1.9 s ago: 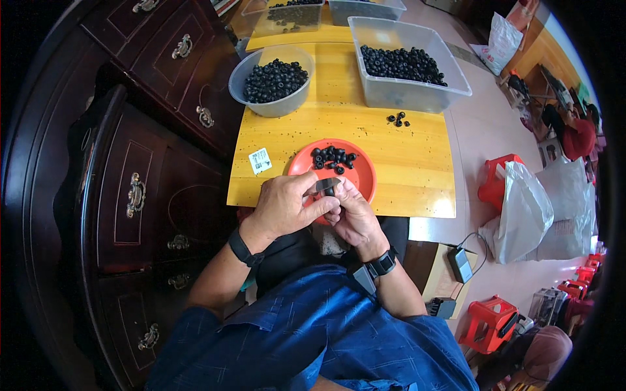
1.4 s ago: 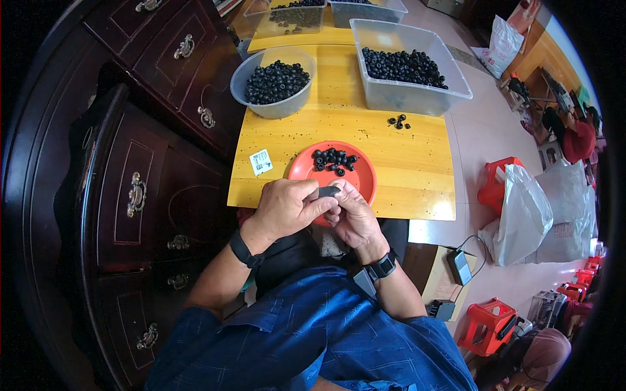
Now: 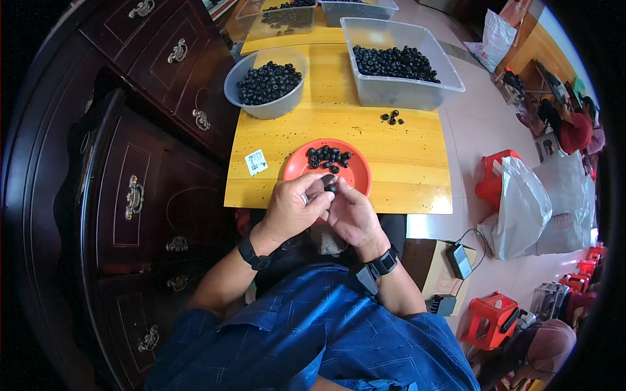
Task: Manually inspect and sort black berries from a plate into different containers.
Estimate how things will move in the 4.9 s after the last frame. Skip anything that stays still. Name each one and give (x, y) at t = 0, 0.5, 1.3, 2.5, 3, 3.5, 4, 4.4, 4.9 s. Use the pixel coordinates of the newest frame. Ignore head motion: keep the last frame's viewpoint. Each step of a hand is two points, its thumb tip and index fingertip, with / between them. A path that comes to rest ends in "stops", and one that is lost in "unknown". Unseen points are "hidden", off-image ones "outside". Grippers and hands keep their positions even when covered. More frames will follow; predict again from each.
small dark knife: (322, 183) (308, 185) (314, 182) (321, 188) (318, 172) (304, 171) (294, 170) (291, 165) (292, 165)
handful of black berries: (337, 156) (337, 156) (337, 156) (337, 156) (337, 156) (333, 161) (324, 154) (335, 160) (349, 169)
left hand: (329, 195)/(331, 183) (321, 194)/(325, 182) (326, 199)/(304, 190) (325, 197)/(309, 195) (312, 186)/(307, 178) (279, 133)/(268, 124) (295, 182)/(288, 175) (292, 178)/(288, 172) (293, 176)/(287, 170)
right hand: (349, 175)/(322, 175) (333, 183)/(316, 177) (334, 184)/(330, 185) (335, 185)/(331, 186) (334, 182)/(331, 177) (332, 176)/(337, 154) (321, 181)/(323, 158) (335, 203)/(336, 196) (326, 204)/(337, 200)

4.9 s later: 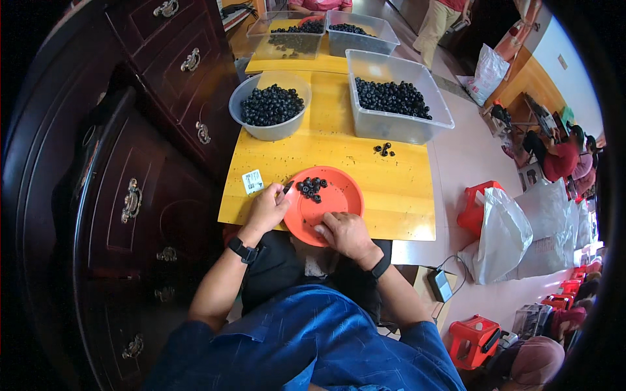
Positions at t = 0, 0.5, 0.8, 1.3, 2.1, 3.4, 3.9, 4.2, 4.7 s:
small dark knife: (287, 188) (286, 192) (279, 186) (308, 231) hidden (313, 214) (314, 212) (314, 212) (319, 216)
handful of black berries: (342, 196) (356, 206) (344, 221) (325, 259) hidden (331, 238) stops
left hand: (288, 199)/(282, 193) (288, 203)/(282, 195) (284, 203)/(278, 193) (309, 247)/(317, 233) (311, 229)/(320, 215) (322, 228)/(305, 218) (324, 226)/(305, 215) (322, 225)/(304, 216) (323, 224)/(301, 226)
right hand: (318, 228)/(329, 225) (359, 187)/(345, 192) (350, 203)/(335, 202) (316, 238)/(302, 233) (321, 223)/(316, 220) (330, 214)/(326, 216) (329, 214)/(327, 218) (329, 214)/(326, 217) (329, 212)/(325, 213)

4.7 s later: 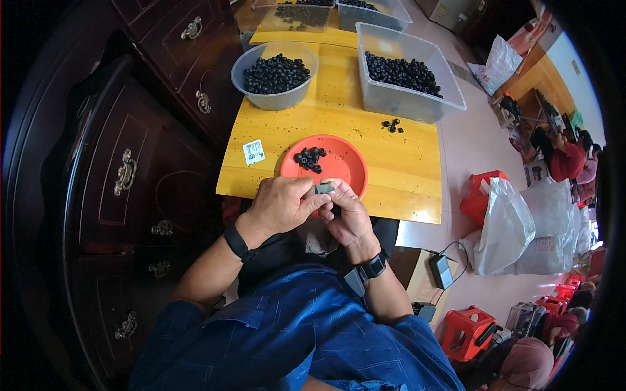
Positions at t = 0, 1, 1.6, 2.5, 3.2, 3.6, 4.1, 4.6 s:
small dark knife: (322, 189) hidden (326, 199) (314, 186) (302, 178) (317, 183) stops
handful of black berries: (336, 210) (335, 195) (332, 207) (328, 210) stops
left hand: (326, 197)/(302, 198) (297, 118)/(293, 100) (321, 200)/(325, 186) (318, 194)/(318, 184) (314, 190)/(318, 185) (325, 200)/(306, 189) (327, 198)/(306, 191) (324, 193)/(318, 181)
right hand: (332, 185)/(329, 186) (346, 174)/(329, 169) (335, 180)/(318, 171) (329, 186)/(323, 187) stops

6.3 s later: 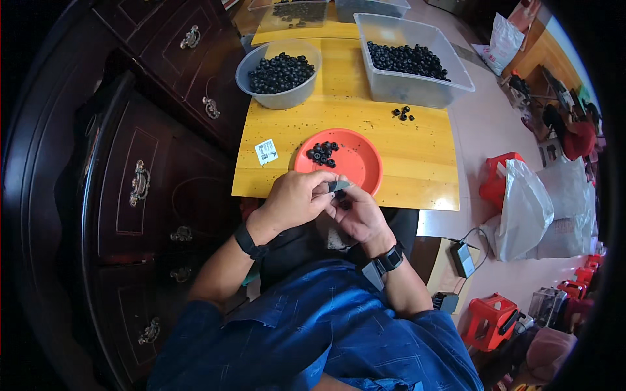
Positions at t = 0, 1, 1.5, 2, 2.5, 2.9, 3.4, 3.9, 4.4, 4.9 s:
small dark knife: (335, 186) (323, 177) (324, 180) (319, 175) (312, 170) (313, 156) (335, 181) (330, 179) (333, 196) (320, 168)
left hand: (328, 193)/(334, 179) (333, 191)/(317, 176) (331, 190)/(311, 184) (327, 185)/(309, 180) (324, 184)/(323, 181) (311, 160)/(308, 150) (332, 191)/(336, 176) (330, 187)/(334, 176) (323, 193)/(332, 175) (319, 181)/(313, 171)
right hand: (347, 177)/(333, 178) (342, 179)/(334, 178) (338, 181)/(331, 179) (339, 176)/(333, 175) (335, 181)/(328, 181) (337, 179)/(323, 181) (355, 170)/(331, 171) (345, 177)/(329, 176) (339, 179)/(333, 177) (346, 172)/(341, 175)

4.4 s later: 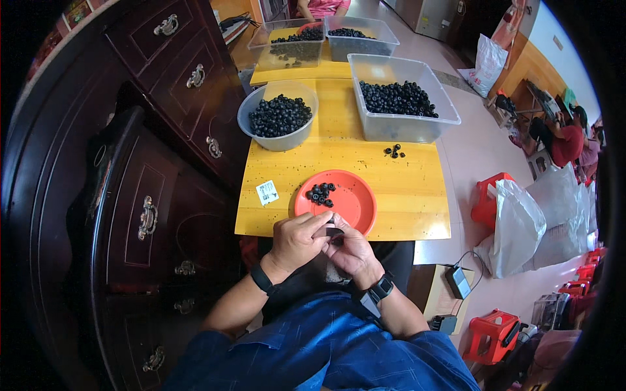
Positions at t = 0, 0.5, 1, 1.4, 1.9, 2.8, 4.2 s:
small dark knife: (332, 232) (320, 207) (325, 214) (326, 214) (328, 220) (338, 210) (321, 218)
left hand: (322, 229)/(331, 213) (319, 219)/(313, 209) (332, 227)/(315, 223) (335, 228)/(316, 222) (332, 228)/(314, 227) (344, 220)/(344, 203) (330, 221)/(335, 209)
right hand: (337, 216)/(330, 214) (343, 209)/(338, 212) (340, 211)/(337, 214) (339, 214)/(336, 217) (337, 214)/(334, 216) (359, 202)/(343, 202) (342, 211)/(330, 211)

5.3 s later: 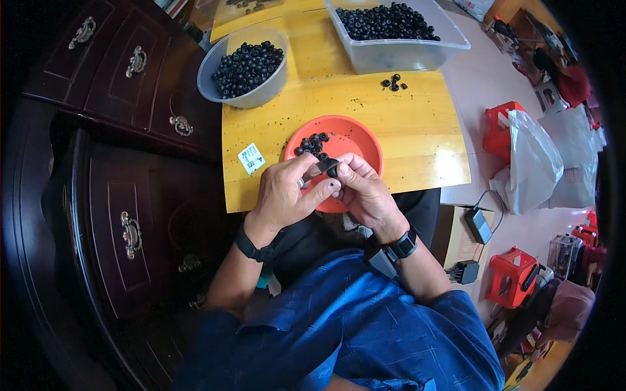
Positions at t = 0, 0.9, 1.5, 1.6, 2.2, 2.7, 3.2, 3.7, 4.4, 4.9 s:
small dark knife: (324, 165) (334, 166) (329, 168) (329, 171) (295, 129) (281, 158) (289, 148) stops
handful of black berries: (312, 146) (312, 146) (312, 146) (312, 146) (312, 146) (306, 145) (305, 158) hidden hidden hidden
left hand: (338, 185)/(315, 177) (347, 183)/(320, 175) (339, 182)/(321, 176) (338, 185)/(322, 180) (300, 141)/(290, 132) (291, 168)/(278, 156) (296, 161)/(287, 159) (293, 158)/(284, 158) (292, 158)/(283, 151) (291, 157)/(283, 149)
right hand: (345, 164)/(337, 164) (348, 167)/(343, 166) (344, 168)/(337, 171) (343, 170)/(336, 173) (326, 164)/(324, 154) (314, 155)/(309, 134) (312, 175)/(309, 155) (326, 190)/(331, 182) (320, 186)/(327, 176) (322, 201)/(328, 188)

